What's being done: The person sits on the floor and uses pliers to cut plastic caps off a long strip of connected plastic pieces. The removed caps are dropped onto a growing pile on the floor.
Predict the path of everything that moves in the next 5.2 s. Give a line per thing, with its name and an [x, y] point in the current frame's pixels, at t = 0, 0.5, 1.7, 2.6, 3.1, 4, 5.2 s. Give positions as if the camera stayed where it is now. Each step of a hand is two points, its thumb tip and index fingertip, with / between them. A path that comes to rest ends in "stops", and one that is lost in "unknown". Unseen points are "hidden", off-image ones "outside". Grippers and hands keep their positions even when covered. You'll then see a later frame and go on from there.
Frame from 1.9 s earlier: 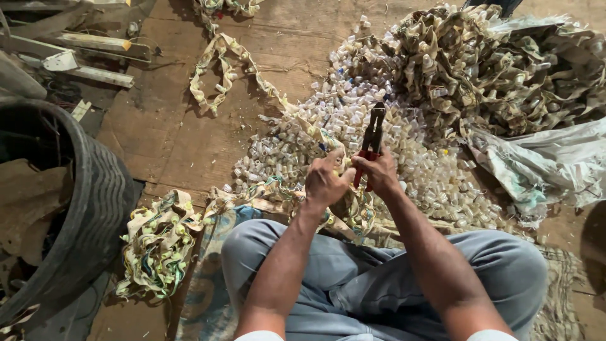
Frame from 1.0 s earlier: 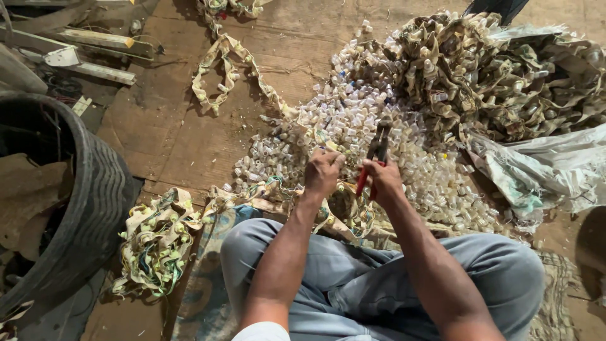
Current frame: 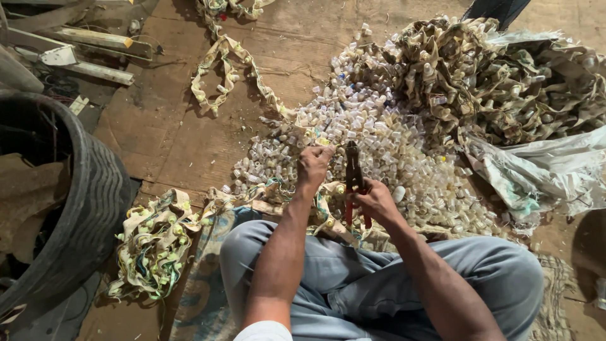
red-handled pliers: [355, 180] [358, 170] [343, 178] [345, 177] [347, 178] [377, 152] [366, 152]
left hand: [330, 147]/[328, 152] [331, 148]/[329, 151] [319, 143]/[318, 143] [325, 149]/[324, 149] [318, 146]/[318, 147] [338, 171]/[339, 176] [338, 164]/[331, 152]
right hand: [351, 193]/[349, 188] [351, 188]/[350, 182] [353, 207]/[348, 199] [347, 203]/[348, 196] [345, 187]/[347, 197] [364, 165]/[359, 163] [360, 167]/[362, 157]

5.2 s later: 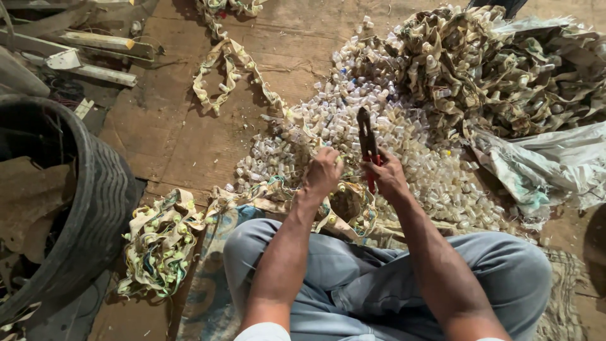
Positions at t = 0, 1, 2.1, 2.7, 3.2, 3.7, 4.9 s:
red-handled pliers: [368, 147] [357, 167] [350, 171] [352, 172] [352, 172] [358, 172] [355, 156]
long beige strip with plastic caps: [312, 137] [303, 129] [302, 130] [303, 130] [305, 129] [303, 128] [315, 155]
left hand: [340, 160]/[333, 147] [324, 147]/[323, 141] [323, 147]/[324, 141] [322, 147]/[326, 141] [326, 148]/[330, 142] [319, 145]/[322, 140] [333, 201]/[329, 184]
right hand: [362, 162]/[364, 152] [359, 190]/[353, 172] [356, 193]/[353, 169] [367, 198]/[353, 167] [353, 190]/[356, 190] [352, 180]/[358, 190] [341, 174]/[339, 170]

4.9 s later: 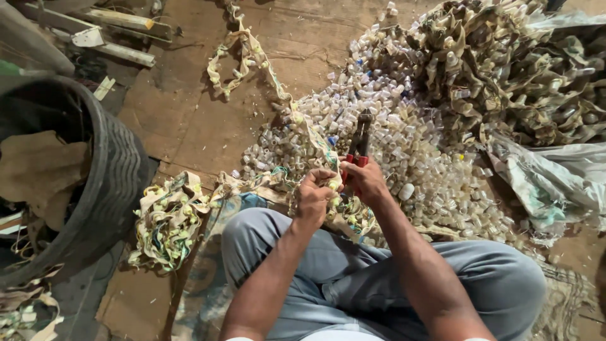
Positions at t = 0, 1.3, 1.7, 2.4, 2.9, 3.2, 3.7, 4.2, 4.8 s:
red-handled pliers: [359, 148] [371, 137] [371, 138] [392, 139] [369, 171] [351, 176] [347, 171] stops
long beige strip with plastic caps: [318, 144] [313, 144] [307, 137] [292, 133] [292, 131] [288, 132] [293, 134] stops
left hand: [332, 192]/[330, 174] [341, 169]/[338, 154] [339, 168]/[340, 156] [321, 144]/[319, 132] [325, 147]/[318, 132] [320, 141]/[310, 128] [329, 151]/[329, 138] [326, 155]/[332, 144] [327, 156]/[332, 146]
right hand: [343, 165]/[343, 161] [356, 165]/[362, 147] [354, 161]/[358, 149] [378, 156]/[380, 152] [363, 180]/[355, 174] [356, 203]/[345, 185] [349, 198]/[344, 187] [348, 201]/[343, 193] [347, 196]/[346, 194]

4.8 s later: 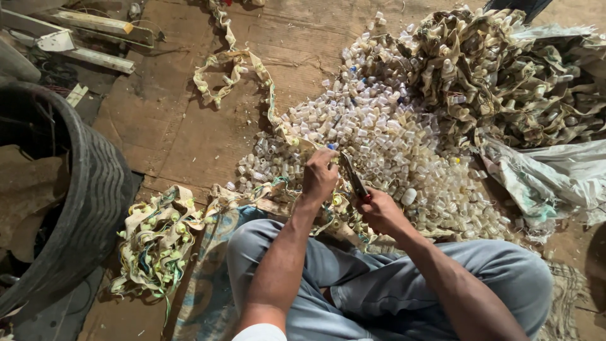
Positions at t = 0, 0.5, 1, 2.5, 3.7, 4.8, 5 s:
red-handled pliers: [354, 182] [364, 185] [370, 171] [380, 157] [360, 184] [355, 178] [368, 185]
long beige strip with plastic caps: [300, 143] [298, 143] [308, 142] [307, 154] [296, 147] stops
left hand: [332, 164]/[337, 154] [325, 157]/[326, 155] [328, 161]/[326, 161] [349, 176]/[352, 171] [324, 151]/[324, 149] [330, 158]/[331, 152] [324, 154]/[326, 150]
right hand: [356, 205]/[354, 202] [359, 194]/[365, 203] [363, 182]/[361, 176] [370, 175]/[376, 165] [364, 200]/[360, 181] [355, 196]/[358, 201] [362, 188]/[365, 202]

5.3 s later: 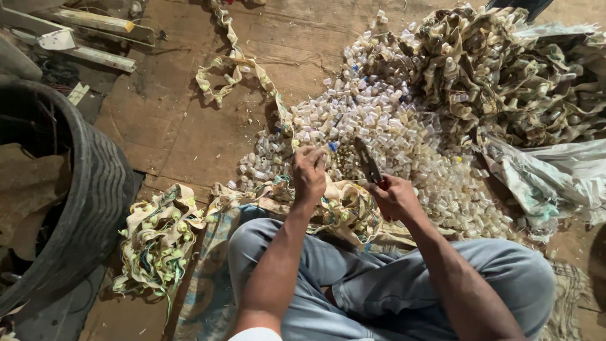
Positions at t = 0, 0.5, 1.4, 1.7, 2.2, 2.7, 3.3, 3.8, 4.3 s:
red-handled pliers: [372, 170] [389, 158] [370, 172] [361, 170] [378, 161] [388, 162] [384, 172] [363, 176] [356, 199]
long beige strip with plastic caps: [294, 143] [300, 141] [323, 145] [326, 146] [334, 144] [324, 142] [320, 145] [304, 139] [301, 137]
left hand: [325, 158]/[324, 154] [324, 161]/[328, 155] [338, 169]/[333, 169] [341, 163]/[340, 165] [349, 172]/[341, 158] [354, 171]/[334, 153] [350, 169]/[347, 164] [333, 155]/[330, 152] [330, 152]/[326, 148]
right hand: [368, 185]/[373, 193] [380, 172]/[376, 167] [357, 182]/[363, 178] [350, 191]/[356, 173] [361, 177]/[368, 171] [368, 171]/[376, 166] [373, 176]/[376, 173] [365, 192]/[358, 179] [356, 213]/[351, 201]

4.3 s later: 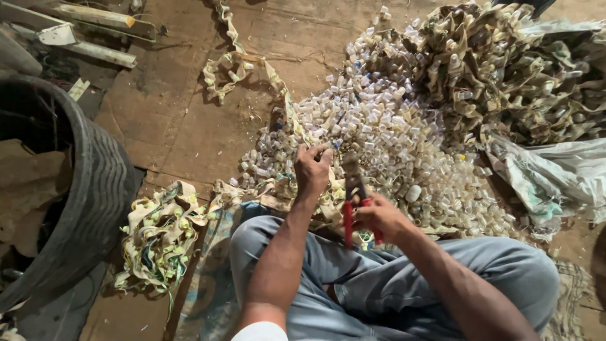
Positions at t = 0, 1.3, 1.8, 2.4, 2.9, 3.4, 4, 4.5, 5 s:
red-handled pliers: [356, 197] [353, 180] [355, 182] [357, 183] [353, 184] [374, 172] [354, 178] stops
long beige strip with plastic caps: [300, 135] [311, 133] [312, 132] [313, 131] [310, 131] [304, 130] [308, 130] stops
right hand: [356, 211]/[350, 199] [371, 212]/[367, 208] [369, 215]/[367, 214] [366, 207]/[373, 198] [351, 195]/[353, 208] [369, 182]/[375, 194] [363, 200]/[360, 183] stops

